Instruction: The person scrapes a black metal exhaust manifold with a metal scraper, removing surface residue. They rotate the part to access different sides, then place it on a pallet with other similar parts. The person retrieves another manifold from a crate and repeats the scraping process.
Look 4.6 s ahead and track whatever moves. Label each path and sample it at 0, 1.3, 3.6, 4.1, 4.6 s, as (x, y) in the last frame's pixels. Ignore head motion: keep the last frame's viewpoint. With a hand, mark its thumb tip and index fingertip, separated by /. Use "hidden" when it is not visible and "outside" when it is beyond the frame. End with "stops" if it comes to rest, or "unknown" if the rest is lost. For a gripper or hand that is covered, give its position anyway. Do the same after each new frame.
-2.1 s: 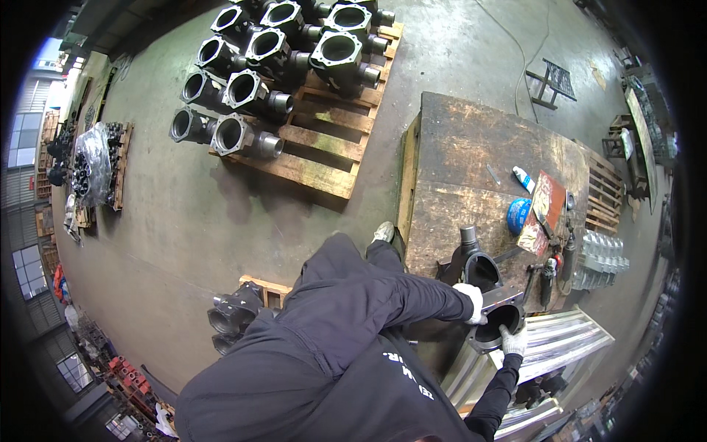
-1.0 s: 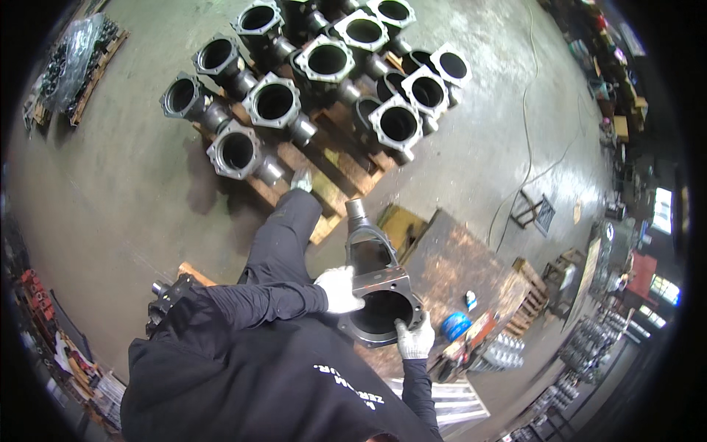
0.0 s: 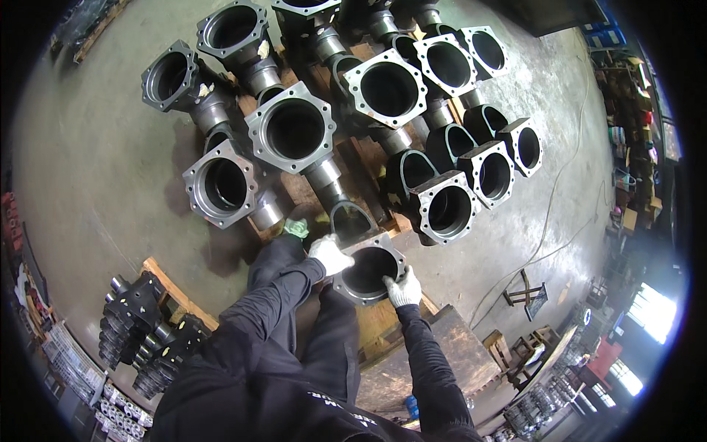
black metal manifold: (362, 256) (351, 220) hidden hidden hidden
left hand: (350, 261)/(334, 243) (228, 274)/(219, 254) unknown
right hand: (384, 279)/(402, 269) (394, 385)/(392, 384) outside (255, 436)/(247, 436) outside

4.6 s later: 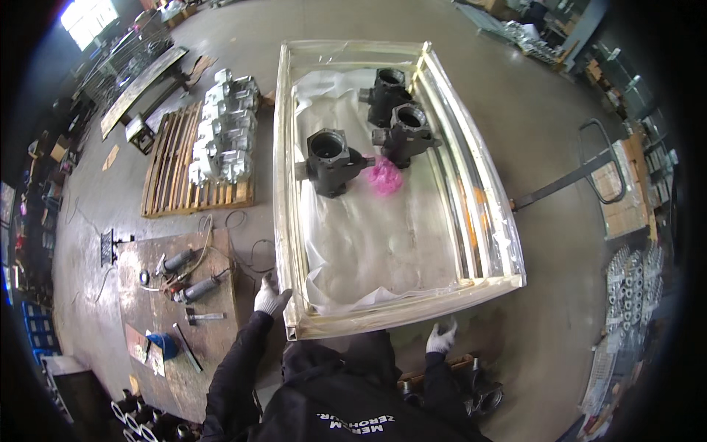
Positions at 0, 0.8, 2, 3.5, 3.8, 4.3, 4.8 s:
black metal manifold: (333, 164) (333, 164) (330, 163) (375, 232) (385, 260) (369, 271) (376, 268)
left hand: (289, 291)/(266, 273) (295, 240)/(275, 235) (283, 257)/(268, 248) (289, 239)/(273, 233) (282, 244)/(261, 229) (353, 205)/(347, 206) (350, 228)/(344, 237)
right hand: (434, 326)/(451, 318) (442, 323)/(452, 310) (372, 179)/(370, 161) (390, 287)/(392, 282) (392, 301)/(391, 293) (387, 302)/(388, 299) (394, 297)/(396, 292)

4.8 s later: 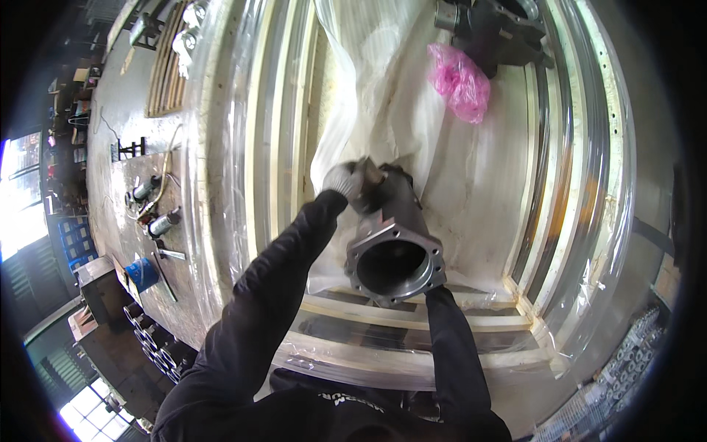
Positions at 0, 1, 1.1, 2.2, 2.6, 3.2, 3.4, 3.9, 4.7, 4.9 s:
black metal manifold: (391, 234) (358, 355) (347, 346) (182, 330) (176, 328) (159, 326) (160, 322) (159, 323) (152, 355) (147, 356)
left hand: (362, 163)/(355, 170) (205, 348)/(236, 340) (199, 353)/(226, 345) (166, 333)/(175, 332) (156, 332)/(164, 333) (132, 319)/(146, 324) (136, 309)/(141, 314) (132, 310)/(136, 310) (139, 336)/(147, 336) (136, 338)/(142, 339)
right hand: (412, 266)/(419, 259) (552, 358)/(554, 319) (536, 336)/(534, 305) (186, 318)/(185, 308) (192, 320)/(190, 312) (194, 311)/(193, 304) (190, 313)/(191, 304) (193, 322)/(193, 304) (139, 266)/(135, 259) (136, 262)/(137, 258)

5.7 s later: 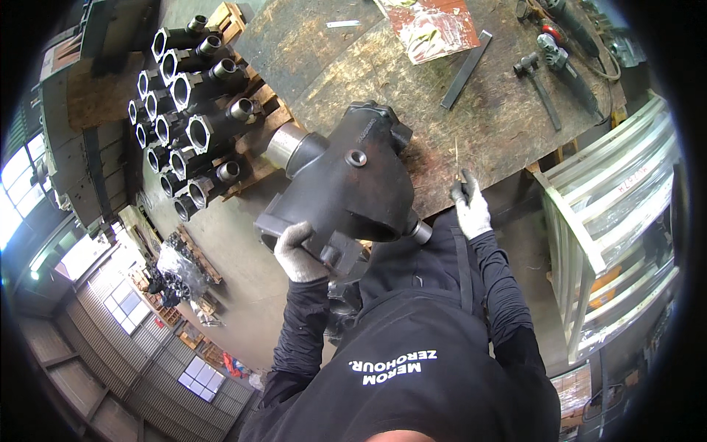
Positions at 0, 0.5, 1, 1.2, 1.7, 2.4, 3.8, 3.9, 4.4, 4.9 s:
black metal manifold: (347, 186) (343, 188) (338, 204) (340, 203) (334, 198) (329, 189) stops
metal scraper: (458, 171) (443, 163) (417, 161) (443, 122) (455, 51) (447, 62) (353, 140) (350, 145) (354, 134) (351, 151)
left hand: (298, 224)/(298, 223) (286, 238)/(287, 238) (282, 264)/(283, 266) (283, 265)/(284, 264) (255, 241)/(270, 229) (247, 228)/(263, 222) (251, 242)/(269, 229) stops
right hand: (457, 187)/(464, 173) (446, 180)/(444, 170) (426, 175)/(424, 167) (449, 140)/(451, 125) (462, 64)/(461, 52) (462, 82)/(461, 70) (376, 154)/(368, 145) (375, 156)/(366, 147) (375, 149)/(367, 139) (373, 164)/(364, 155)

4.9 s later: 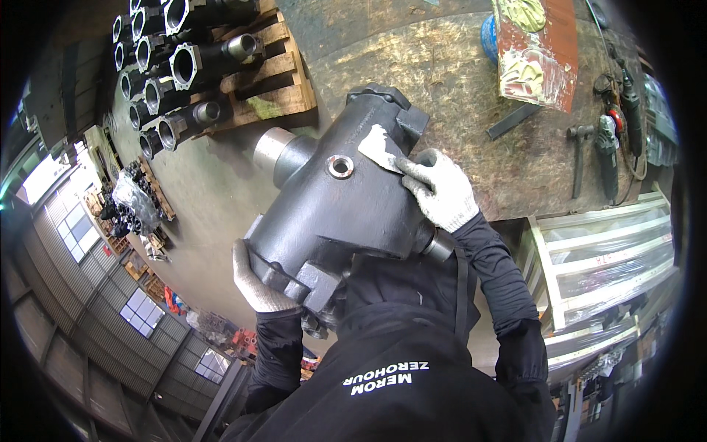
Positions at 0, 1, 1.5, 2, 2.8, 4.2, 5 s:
black metal manifold: (345, 199) (340, 199) (341, 198) (342, 200) (341, 198) (322, 192) (321, 196)
metal scraper: (392, 164) (389, 188) (387, 190) (396, 146) (404, 185) (342, 228) (328, 227)
left hand: (236, 242)/(258, 226) (237, 239)/(263, 219) (238, 240)/(263, 220) (239, 241)/(264, 221) (238, 243)/(260, 227) (224, 213)/(254, 199) (225, 202)/(251, 191)
right hand: (406, 181)/(398, 165) (402, 211)/(396, 190) (405, 209)/(395, 187) (408, 165)/(400, 148) (423, 205)/(416, 186) (368, 253)/(360, 231) (349, 258)/(342, 235)

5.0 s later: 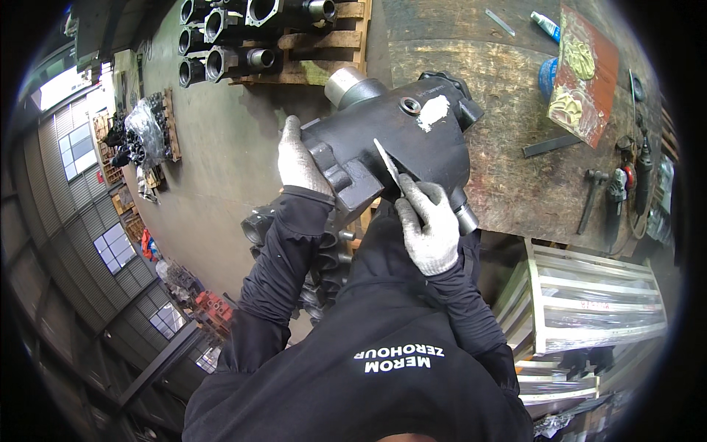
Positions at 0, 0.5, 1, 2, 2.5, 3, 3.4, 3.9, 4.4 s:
black metal manifold: (387, 144) (388, 144) (389, 143) (394, 157) (399, 160) stops
metal scraper: (392, 169) (388, 175) (393, 177) (484, 177) (484, 185) (436, 176) (416, 168) (420, 172) (405, 196)
left hand: (293, 117)/(320, 119) (292, 114)/(320, 117) (289, 114)/(319, 117) (324, 154)/(340, 149) (336, 167)/(343, 164) (340, 169)/(350, 167) (340, 173)/(348, 171) (339, 182)/(337, 175) (332, 184)/(336, 181)
right hand: (401, 205)/(404, 179) (398, 209)/(399, 180) (401, 212)/(404, 185) (482, 202)/(488, 184) (482, 207)/(493, 194) (448, 207)/(450, 182) (433, 198)/(429, 169) (434, 205)/(432, 179) (423, 225)/(419, 195)

